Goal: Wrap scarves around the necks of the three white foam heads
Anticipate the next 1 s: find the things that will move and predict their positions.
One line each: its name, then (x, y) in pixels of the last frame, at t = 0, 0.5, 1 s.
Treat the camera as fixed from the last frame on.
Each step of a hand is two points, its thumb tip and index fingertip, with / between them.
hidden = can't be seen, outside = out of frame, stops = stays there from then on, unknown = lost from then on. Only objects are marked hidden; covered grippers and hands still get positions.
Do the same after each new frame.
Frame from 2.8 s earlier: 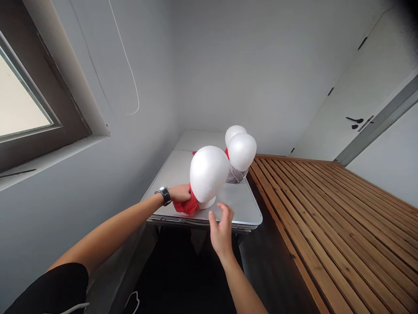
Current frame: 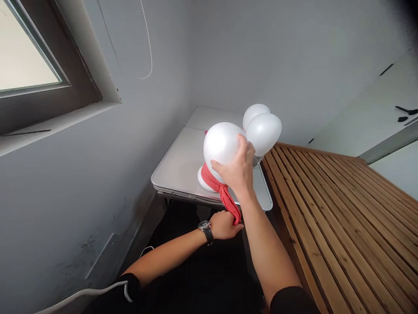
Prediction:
white foam head: (223, 153) (272, 160) (267, 159)
coral red scarf: (223, 192) (254, 194) (253, 196)
left hand: (246, 226)/(242, 227) (225, 227)/(226, 223) (206, 201)/(210, 199)
right hand: (218, 161)/(242, 135) (262, 167)/(298, 145) (258, 164)/(299, 145)

